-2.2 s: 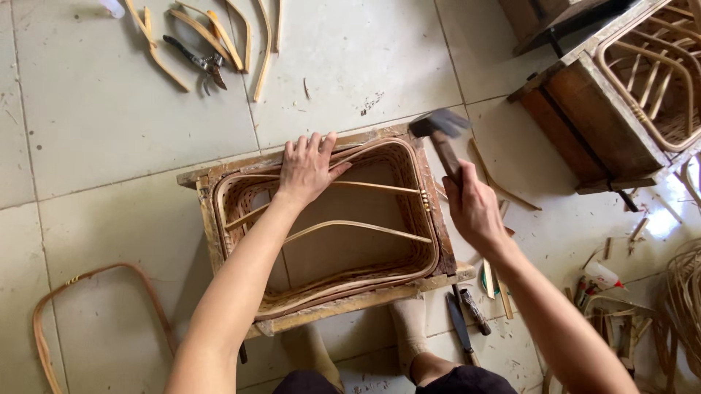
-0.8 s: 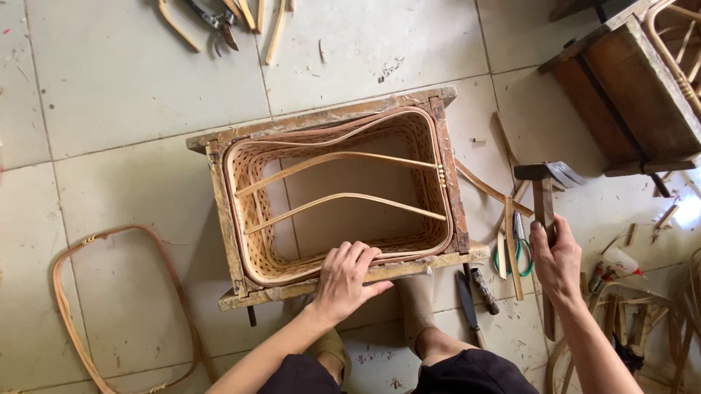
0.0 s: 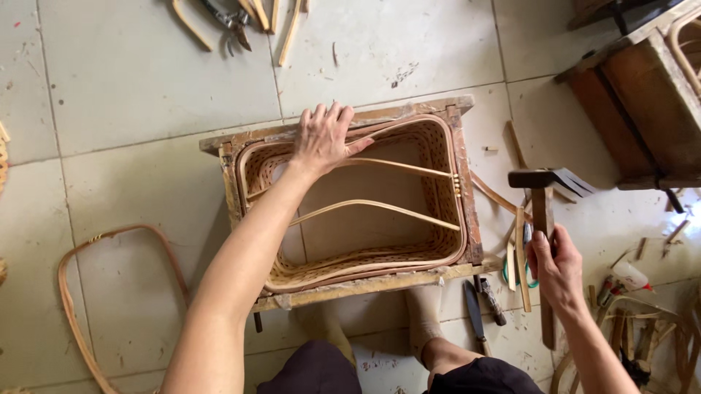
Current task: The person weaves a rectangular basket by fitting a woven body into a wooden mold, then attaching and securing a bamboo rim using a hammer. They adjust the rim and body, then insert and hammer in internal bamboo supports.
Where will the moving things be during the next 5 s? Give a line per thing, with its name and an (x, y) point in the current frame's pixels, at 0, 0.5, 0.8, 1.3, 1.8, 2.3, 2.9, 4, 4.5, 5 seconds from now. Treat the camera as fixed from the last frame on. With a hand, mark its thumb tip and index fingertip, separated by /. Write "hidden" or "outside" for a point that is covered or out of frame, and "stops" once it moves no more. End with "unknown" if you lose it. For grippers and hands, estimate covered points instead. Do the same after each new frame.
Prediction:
wooden-handled hammer: (543, 235) (540, 254) (538, 251) (339, 288) (351, 297) (351, 305) (598, 218) (595, 230) stops
bent bamboo strip: (498, 198) (498, 198) (498, 198) (498, 198) (498, 198) (498, 198) (498, 198) (568, 187) (435, 202) (426, 204)
left hand: (371, 145)/(344, 115) (372, 139)/(345, 115) (369, 140)/(343, 118) (381, 143)/(356, 113) (382, 145)/(360, 118) (378, 145)/(355, 116) (402, 262)/(387, 230) (397, 295)/(393, 264) (397, 291)/(390, 262) (367, 150)/(364, 129)
right hand: (537, 236)/(532, 236) (511, 249)/(449, 233) (503, 246)/(449, 236) (341, 303)/(325, 262) (344, 301)/(324, 261) (342, 311)/(314, 270) (576, 224)/(611, 206) (631, 104)/(612, 101) (418, 132)/(419, 135) (407, 136)/(409, 142)

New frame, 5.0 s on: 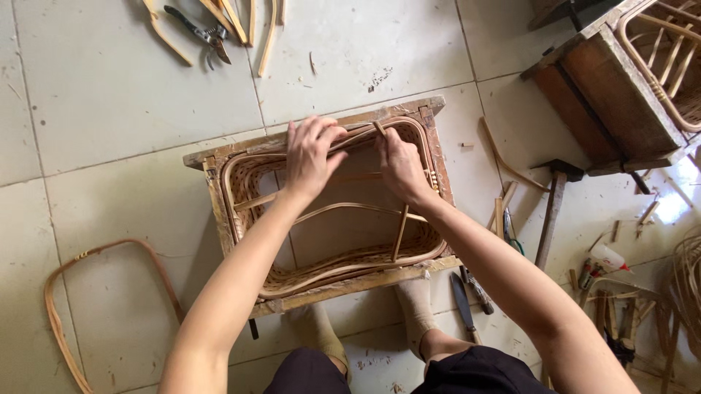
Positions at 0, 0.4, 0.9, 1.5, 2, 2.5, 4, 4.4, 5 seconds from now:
bent bamboo strip: (502, 163) (502, 163) (502, 163) (502, 163) (505, 163) (453, 168) (374, 203) (369, 204) (365, 208)
left hand: (344, 151)/(338, 131) (339, 138)/(338, 130) (341, 138)/(340, 131) (334, 153)/(335, 137) (357, 296)/(349, 260) (355, 298)/(347, 266) (318, 140)/(314, 136) (320, 136)/(317, 132) (322, 306)/(317, 281)
right hand: (380, 136)/(383, 141) (384, 140)/(386, 144) (384, 142)/(386, 147) (364, 147)/(374, 146) (490, 143)/(498, 136) (457, 85)/(442, 90) (347, 159)/(357, 156) (340, 160)/(350, 155) (342, 302)/(328, 278)

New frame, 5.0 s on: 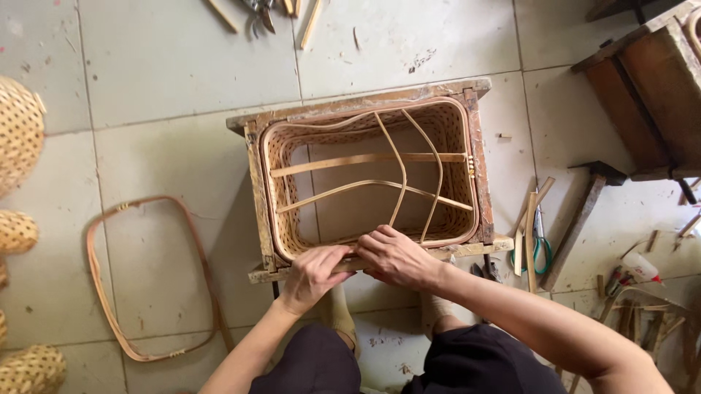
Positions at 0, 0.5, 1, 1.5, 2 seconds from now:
flat bamboo strip: (530, 243) (530, 243) (561, 224) (361, 182) (365, 182)
left hand: (348, 272)/(345, 247) (359, 264)/(353, 241) (331, 132)/(329, 118) (333, 125)/(331, 114) (334, 126)/(333, 115)
right hand: (367, 271)/(356, 246) (513, 159)/(499, 152) (573, 134)/(575, 145) (364, 114)/(358, 119) (357, 126)/(362, 129)

